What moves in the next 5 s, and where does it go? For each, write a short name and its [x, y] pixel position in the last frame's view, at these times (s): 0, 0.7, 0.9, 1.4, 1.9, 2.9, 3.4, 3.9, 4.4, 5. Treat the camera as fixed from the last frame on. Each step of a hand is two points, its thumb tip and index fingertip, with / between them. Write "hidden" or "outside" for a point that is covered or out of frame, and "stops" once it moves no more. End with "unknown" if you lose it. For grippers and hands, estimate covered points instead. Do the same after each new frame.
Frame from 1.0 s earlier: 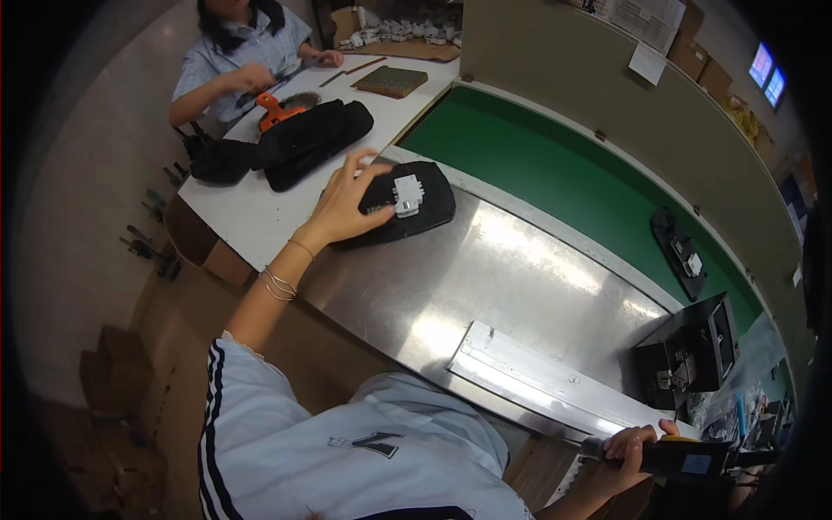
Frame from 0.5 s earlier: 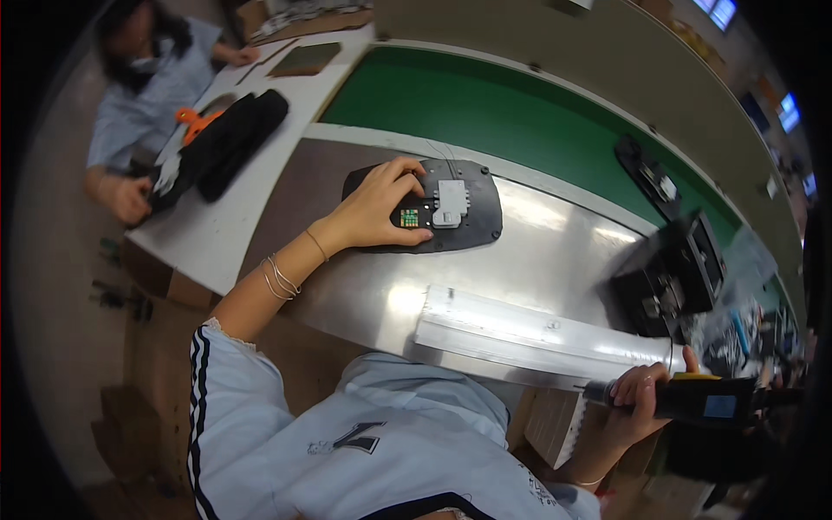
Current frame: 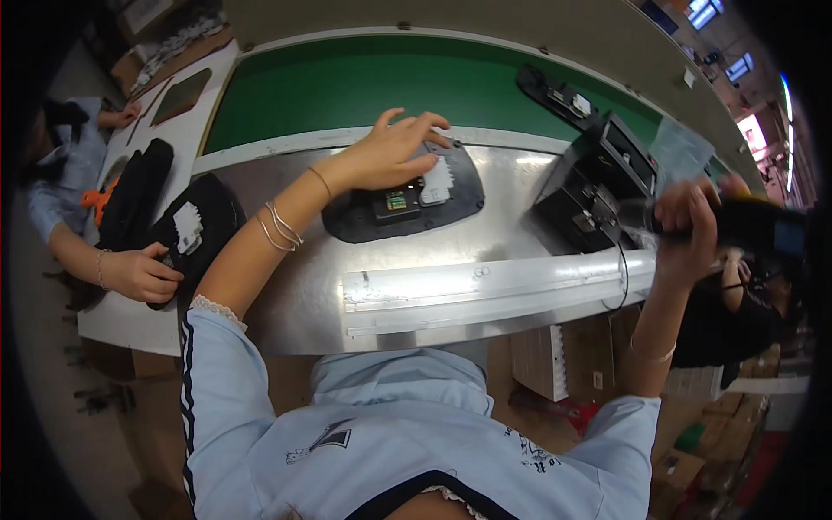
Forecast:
black oval panel with white module: [404, 192] [404, 188] [404, 193] [411, 201] [413, 202] [422, 198] [436, 198] [431, 196] [433, 200] [434, 202]
black and yellow electric screwdriver: [728, 224] [702, 189] [692, 180] [597, 108] [572, 100] [642, 178] [669, 180] [645, 182] [593, 151] [585, 151]
left hand: [430, 161]/[437, 132] [436, 195]/[431, 156] [435, 209]/[431, 165] [453, 220]/[439, 175] [455, 221]/[448, 172] [464, 223]/[459, 177] [461, 226]/[464, 182] [454, 221]/[459, 179] [461, 225]/[464, 182] [458, 226]/[464, 183]
right hand: [693, 196]/[712, 170] [663, 171]/[680, 161] [657, 172]/[671, 153] [532, 111]/[551, 86] [506, 110]/[523, 86] [596, 161]/[617, 147] [636, 162]/[650, 153] [613, 167]/[623, 146] [542, 147]/[556, 129] [529, 150]/[544, 135]

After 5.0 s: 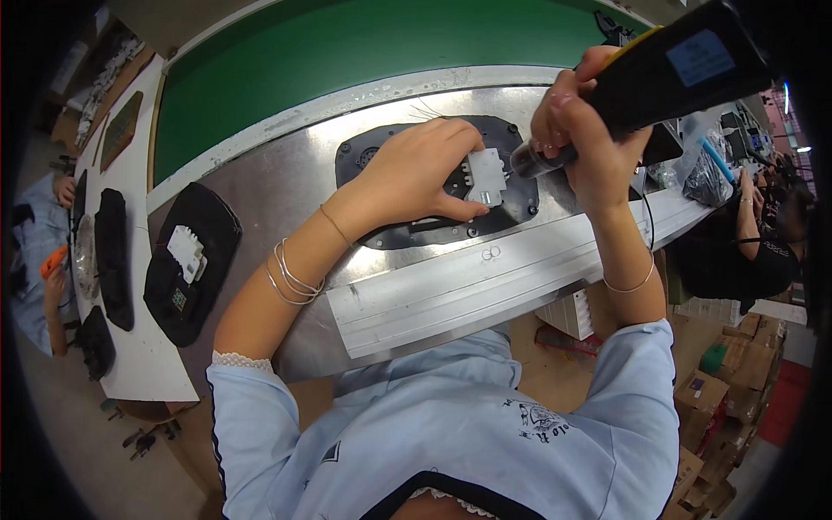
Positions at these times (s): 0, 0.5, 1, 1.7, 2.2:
black and yellow electric screwdriver: [643, 88] [639, 92] [734, 128] [658, 92] [581, 57]
right hand: [556, 93]/[574, 67] [565, 93]/[575, 50] [696, 105]/[712, 94] [578, 81]/[593, 30] [499, 66]/[519, 27]

